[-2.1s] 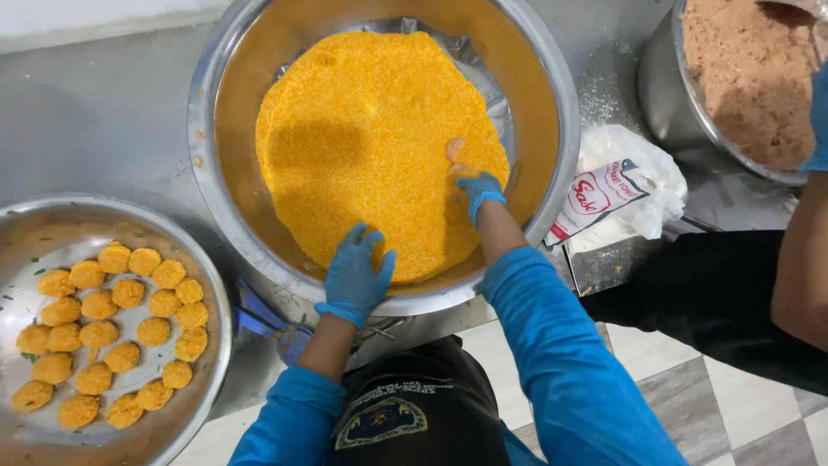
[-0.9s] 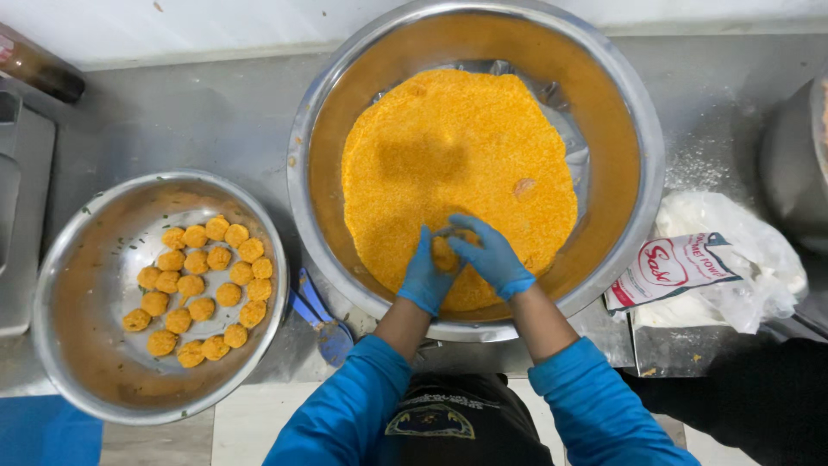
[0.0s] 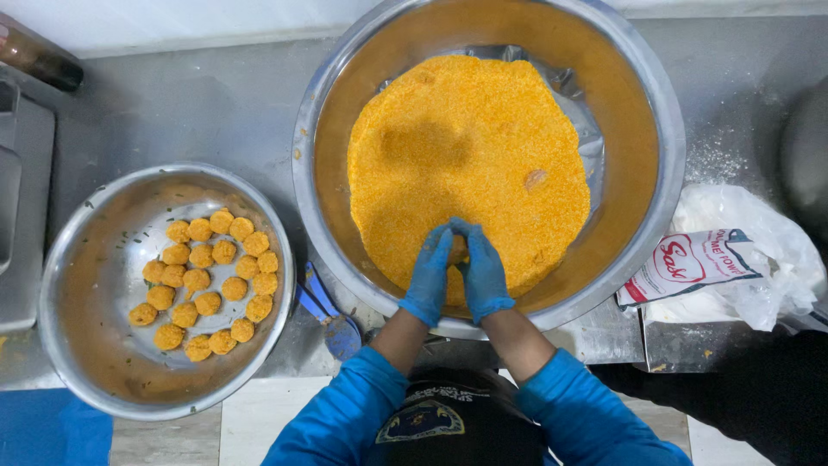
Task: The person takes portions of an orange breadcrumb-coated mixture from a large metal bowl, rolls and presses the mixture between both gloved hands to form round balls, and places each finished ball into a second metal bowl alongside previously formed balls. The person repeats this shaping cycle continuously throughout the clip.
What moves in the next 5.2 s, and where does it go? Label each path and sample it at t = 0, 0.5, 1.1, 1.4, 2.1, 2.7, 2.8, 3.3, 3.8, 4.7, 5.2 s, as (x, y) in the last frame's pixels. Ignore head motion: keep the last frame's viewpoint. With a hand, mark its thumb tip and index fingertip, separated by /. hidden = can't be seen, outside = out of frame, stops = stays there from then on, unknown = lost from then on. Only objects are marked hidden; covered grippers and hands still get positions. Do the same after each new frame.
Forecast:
breadcrumb-coated ball: (457, 249) (439, 255) (417, 247) (427, 248) (440, 251) (443, 255) (451, 250) (444, 258) (469, 242) (451, 255) (455, 258)
left hand: (445, 239)/(455, 228) (414, 231)/(440, 231) (379, 233)/(416, 227) (398, 233)/(429, 225) (427, 219)/(446, 231) (427, 225)/(452, 229) (435, 225)/(450, 222) (421, 228)/(453, 232) (431, 234)/(456, 217) (428, 228)/(457, 220) (441, 226)/(461, 220)
right hand: (475, 234)/(462, 221) (460, 220)/(444, 223) (444, 244)/(442, 235) (444, 230)/(441, 217) (486, 221)/(465, 213) (480, 225)/(459, 227) (495, 220)/(471, 218) (474, 236)/(461, 223) (495, 218)/(471, 218) (470, 229)/(457, 235) (485, 221)/(462, 234)

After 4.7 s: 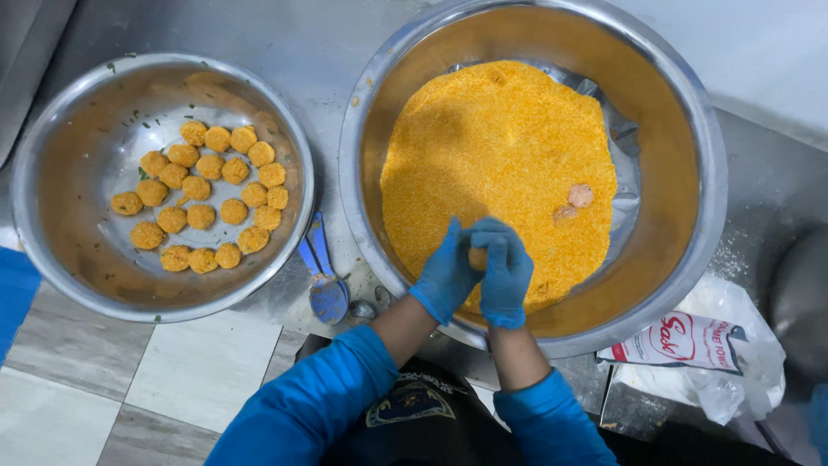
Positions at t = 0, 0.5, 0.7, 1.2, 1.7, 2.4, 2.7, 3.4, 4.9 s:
breadcrumb-coated ball: (477, 256) (480, 261) (444, 256) (210, 231) (217, 232) stops
breadcrumb-coated ball: (565, 212) (565, 212) (565, 212) (565, 212) (565, 212) (568, 211) (510, 239) hidden (474, 247)
left hand: (454, 222)/(485, 225) (469, 225)/(489, 226) (446, 217)/(469, 227) (232, 212)/(228, 212) (377, 194)/(373, 181) (445, 245)/(444, 209) (445, 245)/(445, 210) (449, 245)/(447, 212) (471, 235)/(468, 216)
right hand: (503, 239)/(485, 239) (520, 236)/(490, 240) (516, 233)/(495, 232) (504, 265)/(498, 265) (469, 247)/(491, 199) (573, 194)/(562, 198) (482, 240)/(507, 225) (537, 214)/(570, 203) (463, 276)/(477, 235)

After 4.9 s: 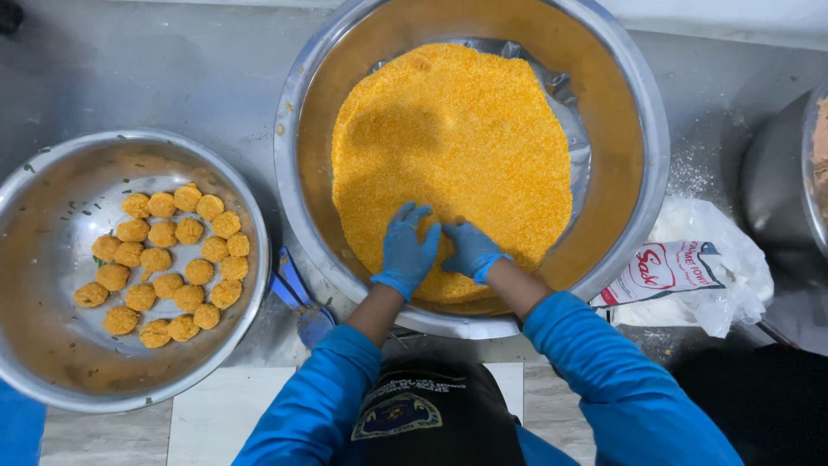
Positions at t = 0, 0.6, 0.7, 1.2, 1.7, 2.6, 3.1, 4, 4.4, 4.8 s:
left hand: (435, 228)/(427, 210) (432, 205)/(447, 217) (447, 211)/(456, 215) (425, 207)/(454, 204) (425, 209)/(451, 207) (444, 209)/(466, 219) (441, 210)/(465, 219) (429, 214)/(454, 208) (437, 211)/(464, 215) (433, 219)/(477, 225)
right hand: (442, 267)/(445, 223) (490, 217)/(476, 219) (488, 226)/(472, 222) (452, 231)/(444, 219) (474, 214)/(453, 220) (493, 221)/(471, 210) (497, 226)/(479, 210) (477, 217)/(464, 209) (463, 249)/(455, 229) (484, 209)/(478, 218)

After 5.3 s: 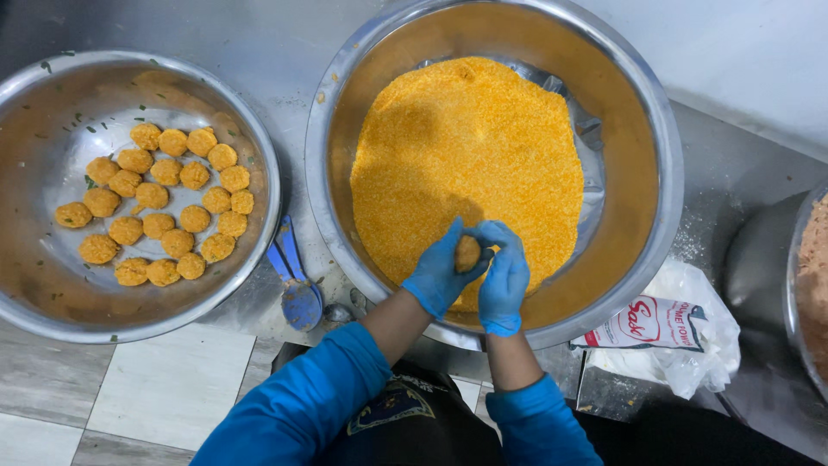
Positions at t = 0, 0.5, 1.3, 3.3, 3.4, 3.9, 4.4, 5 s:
breadcrumb-coated ball: (467, 252) (461, 255) (451, 259) (232, 194) (193, 198) (181, 196) stops
left hand: (455, 224)/(476, 232) (448, 229)/(483, 240) (451, 225)/(468, 229) (230, 169)/(237, 166) (186, 169)/(188, 171) (152, 138)/(161, 146) (436, 253)/(424, 222) (434, 247)/(427, 227)
right hand: (505, 245)/(485, 232) (484, 237)/(475, 238) (520, 250)/(501, 232) (482, 275)/(476, 261) (477, 282)/(470, 267) (455, 282)/(460, 259) (425, 249)/(444, 222) (534, 192)/(566, 174)

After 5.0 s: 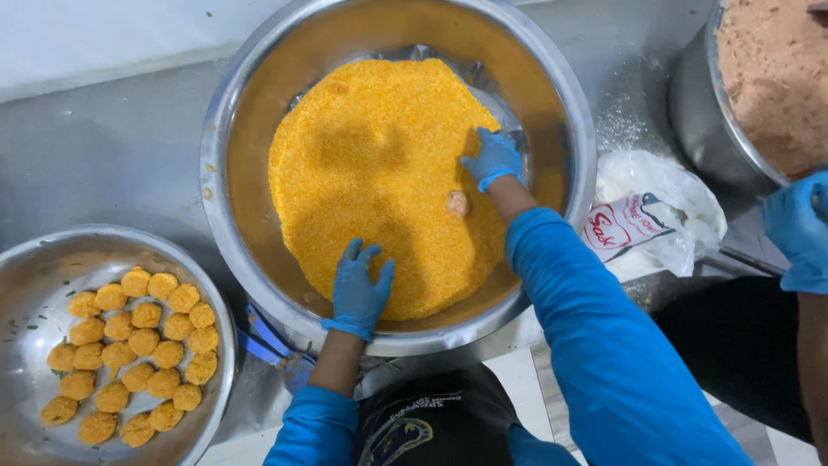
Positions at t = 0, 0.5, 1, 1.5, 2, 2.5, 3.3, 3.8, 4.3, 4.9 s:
breadcrumb-coated ball: (476, 142) (444, 176) (385, 261) (400, 263) (406, 262) (415, 259) (411, 252) (409, 257) (407, 261) (414, 264)
left hand: (390, 265)/(375, 249) (384, 257)/(378, 246) (364, 240)/(394, 229) (370, 247)/(406, 235) (368, 242)/(400, 241) (384, 245)/(403, 228) (405, 257)/(402, 229) (404, 239)/(413, 231) (393, 240)/(402, 223) (393, 240)/(410, 233)
right hand: (458, 161)/(479, 128) (426, 155)/(431, 148) (383, 278)/(368, 245) (391, 270)/(388, 242) (407, 236)/(399, 245) (435, 233)/(410, 230) (432, 225)/(399, 226) (446, 228)/(407, 224) (458, 244)/(430, 228) (439, 252)/(421, 232)

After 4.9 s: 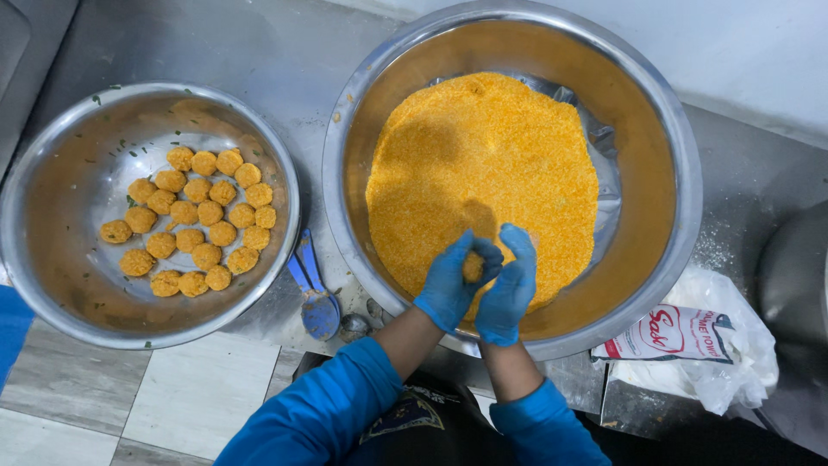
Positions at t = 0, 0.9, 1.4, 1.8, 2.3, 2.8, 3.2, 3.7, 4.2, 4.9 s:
breadcrumb-coated ball: (472, 267) (465, 268) (462, 268) (310, 218) (227, 224) (221, 232) stops
pink lump of meat mixture: (528, 240) (528, 240) (528, 240) (528, 240) (528, 240) (528, 240) (499, 242) hidden hidden hidden
left hand: (465, 237)/(481, 239) (473, 245)/(482, 232) (461, 243)/(474, 247) (311, 193)/(319, 189) (236, 218)/(232, 216) (435, 266)/(423, 235) (480, 237)/(478, 226) (482, 275)/(471, 260) (478, 268)/(472, 260) (473, 255)/(468, 247)
right hand: (516, 262)/(504, 238) (508, 245)/(484, 231) (542, 260)/(531, 239) (529, 260)/(524, 244) (493, 272)/(490, 255) (447, 284)/(473, 228) (502, 236)/(504, 228) (497, 297)/(514, 269) (538, 261)/(533, 243) (504, 247)/(527, 207)

